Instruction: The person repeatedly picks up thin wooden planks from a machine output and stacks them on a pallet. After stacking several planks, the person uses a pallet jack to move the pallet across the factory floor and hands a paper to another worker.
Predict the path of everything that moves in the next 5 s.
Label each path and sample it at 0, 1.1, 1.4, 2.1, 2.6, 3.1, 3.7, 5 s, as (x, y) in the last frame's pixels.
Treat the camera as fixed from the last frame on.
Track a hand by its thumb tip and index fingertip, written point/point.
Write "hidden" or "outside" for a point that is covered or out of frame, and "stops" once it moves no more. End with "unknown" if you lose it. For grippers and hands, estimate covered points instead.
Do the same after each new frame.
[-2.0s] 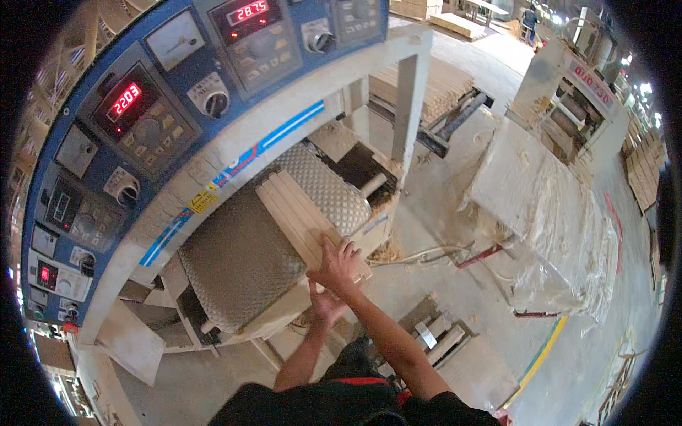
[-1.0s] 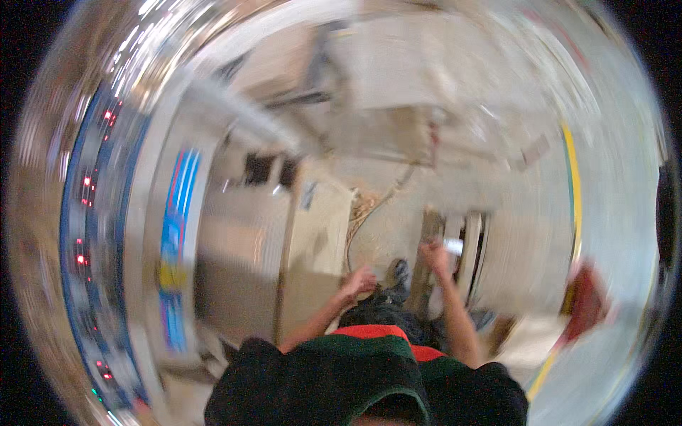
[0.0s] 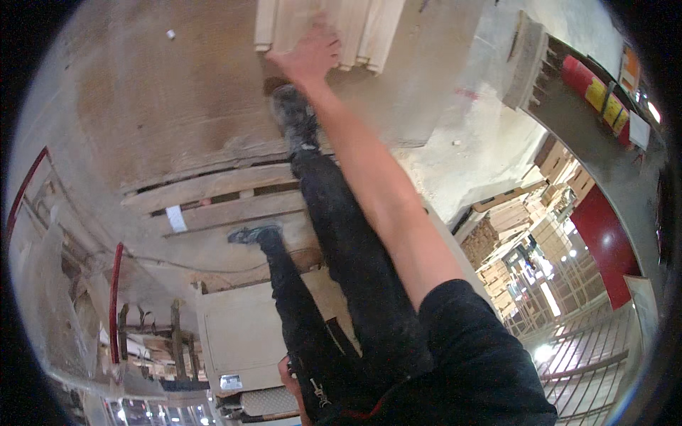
bundle of thin wooden planks: (309, 19) (361, 156) (273, 306) (259, 418) (276, 409) (283, 413) (283, 410) hidden
left hand: (298, 361)/(295, 356) (288, 364)/(283, 357) (293, 361)/(289, 354) (273, 412)/(253, 410) (287, 402)/(267, 400) (289, 406)/(271, 406) (290, 399)/(276, 400) (298, 368)/(296, 358)
right hand: (269, 54)/(325, 15) (368, 226)/(398, 178) (359, 342)/(335, 311) outside (285, 414)/(262, 418) (288, 411)/(269, 416) (290, 408)/(271, 414) (339, 172)/(379, 143)

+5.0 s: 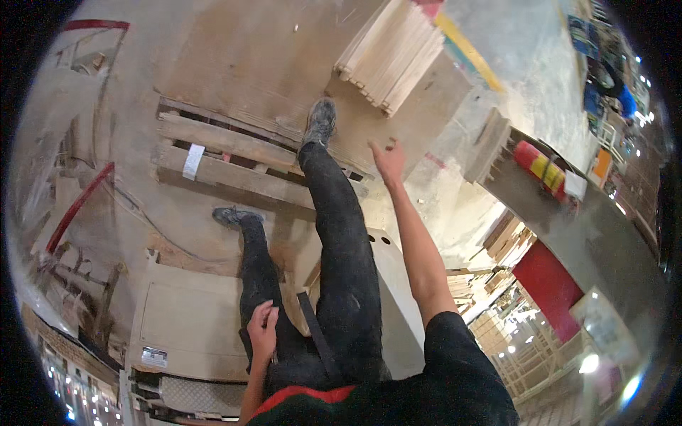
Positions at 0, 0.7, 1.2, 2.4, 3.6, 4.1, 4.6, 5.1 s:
bundle of thin wooden planks: hidden (398, 74) (405, 70) (296, 232) (207, 414) stops
left hand: (272, 312)/(271, 304) (297, 279)/(291, 277) (302, 275)/(297, 275) (229, 317)/(237, 306) (223, 405)/(200, 395) (220, 405)/(203, 394) (202, 383)/(188, 374) (194, 310)/(203, 304)
right hand: (370, 139)/(391, 137) (370, 101)/(406, 89) (375, 95)/(412, 92) (340, 287)/(343, 242) (218, 404)/(197, 410) (221, 407)/(198, 409) (199, 388)/(178, 387) (423, 208)/(443, 191)

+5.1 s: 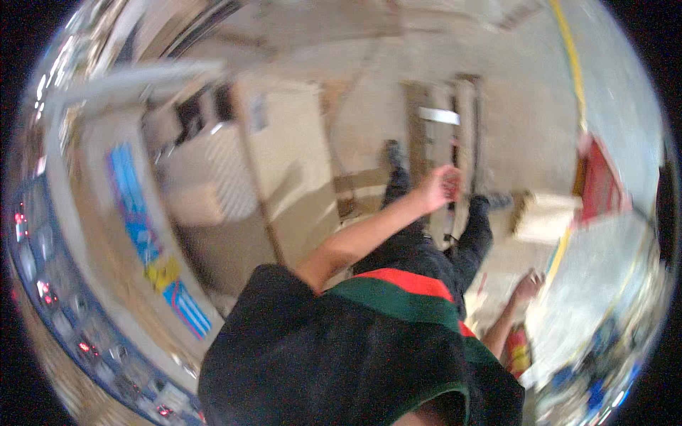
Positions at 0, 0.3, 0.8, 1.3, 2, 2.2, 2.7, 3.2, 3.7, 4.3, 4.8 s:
bundle of thin wooden planks: hidden hidden (540, 205) (535, 206) (527, 214) (509, 225) (431, 153) (219, 203) (198, 210) (193, 210) (193, 206)
left hand: (443, 166)/(452, 173) (442, 194)/(444, 200) (447, 220)/(441, 226) (444, 224)/(438, 231) (435, 223)/(430, 229) (427, 220)/(426, 224) (370, 169)/(393, 169) (232, 223)/(238, 190) (236, 226)/(235, 195) (237, 211)/(239, 184) (326, 140)/(349, 132)
right hand: (529, 267)/(539, 269) (498, 249)/(505, 258) (521, 197)/(533, 213) (514, 196)/(529, 214) (497, 216)/(508, 234) (486, 238)/(496, 250) (461, 232)/(485, 191) (258, 222)/(236, 181) (241, 223)/(212, 193) (246, 221)/(225, 186) (447, 180)/(461, 161)

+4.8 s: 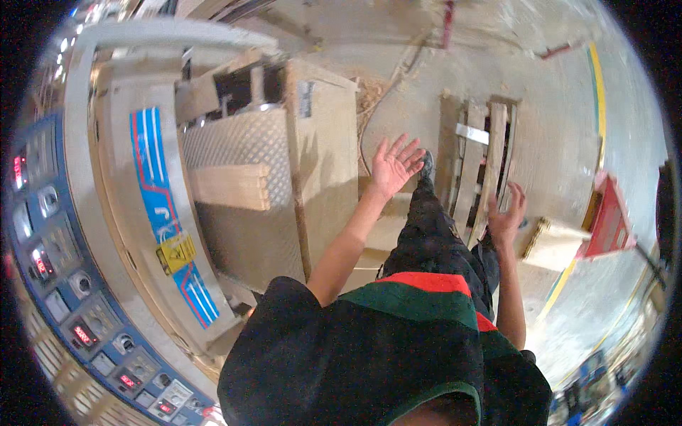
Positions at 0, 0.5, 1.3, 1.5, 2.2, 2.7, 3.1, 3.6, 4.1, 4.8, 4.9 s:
left hand: (383, 140)/(405, 136) (452, 226)/(451, 216) (474, 234)/(469, 228) (476, 234)/(472, 228) (474, 235)/(471, 229) (473, 233)/(468, 228) (474, 233)/(469, 228) (472, 229)/(466, 223) (463, 230)/(458, 226) stops
right hand: (492, 197)/(507, 182) (520, 248)/(521, 256) (526, 235)/(535, 255) (525, 237)/(536, 255) (530, 232)/(536, 252) (528, 233)/(538, 251) (529, 233)/(538, 252) (514, 229)/(521, 250) stops

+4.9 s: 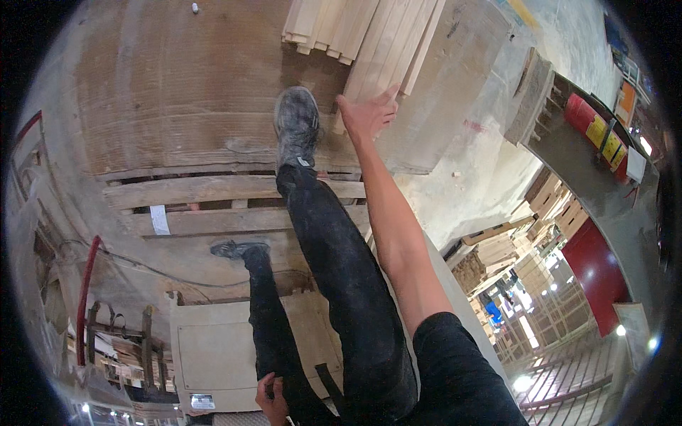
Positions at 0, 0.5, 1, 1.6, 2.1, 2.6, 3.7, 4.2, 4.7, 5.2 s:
bundle of thin wooden planks: (386, 58) (379, 97) (375, 100) (386, 132) (254, 335) outside outside outside hidden hidden
left hand: (278, 379)/(273, 375) (275, 382)/(271, 376) (267, 387)/(264, 382) (264, 387)/(261, 381) (261, 402)/(261, 391) outside (273, 413)/(258, 414) (231, 418)/(231, 415) (279, 383)/(285, 368) (327, 348)/(332, 340)
right hand: (343, 99)/(404, 89) (345, 149)/(396, 130) (336, 133)/(390, 125) (360, 169)/(395, 148) (336, 340)/(325, 290) outside outside (192, 419)/(177, 418) (350, 197)/(374, 169) (304, 50)/(360, 11)

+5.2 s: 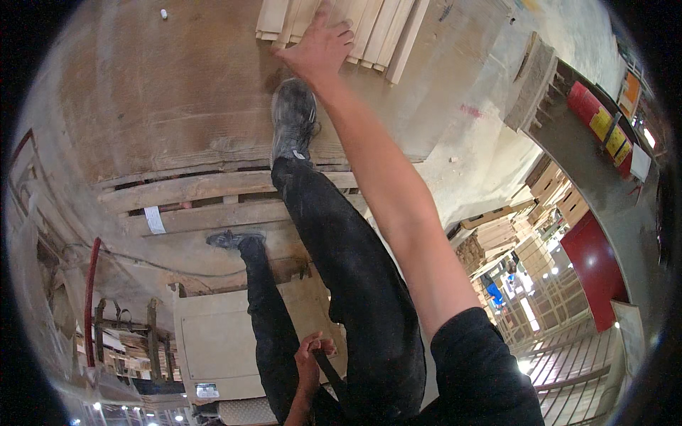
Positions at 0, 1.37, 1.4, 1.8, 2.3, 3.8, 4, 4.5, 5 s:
bundle of thin wooden planks: (318, 19) (350, 196) (341, 211) (201, 396) outside outside outside hidden hidden
left hand: (315, 342)/(320, 334) (289, 364)/(288, 351) (280, 362)/(284, 349) (194, 394)/(186, 370) outside (259, 417)/(242, 409) (238, 415)/(229, 412) (198, 410)/(202, 399) (302, 348)/(305, 339)
right hand: (279, 44)/outside (377, 248)/(371, 222) (375, 264)/(368, 236) outside/(257, 404) outside (261, 425)/outside (226, 420)/(205, 419) (357, 355)/(392, 326) (344, 73)/(394, 43)

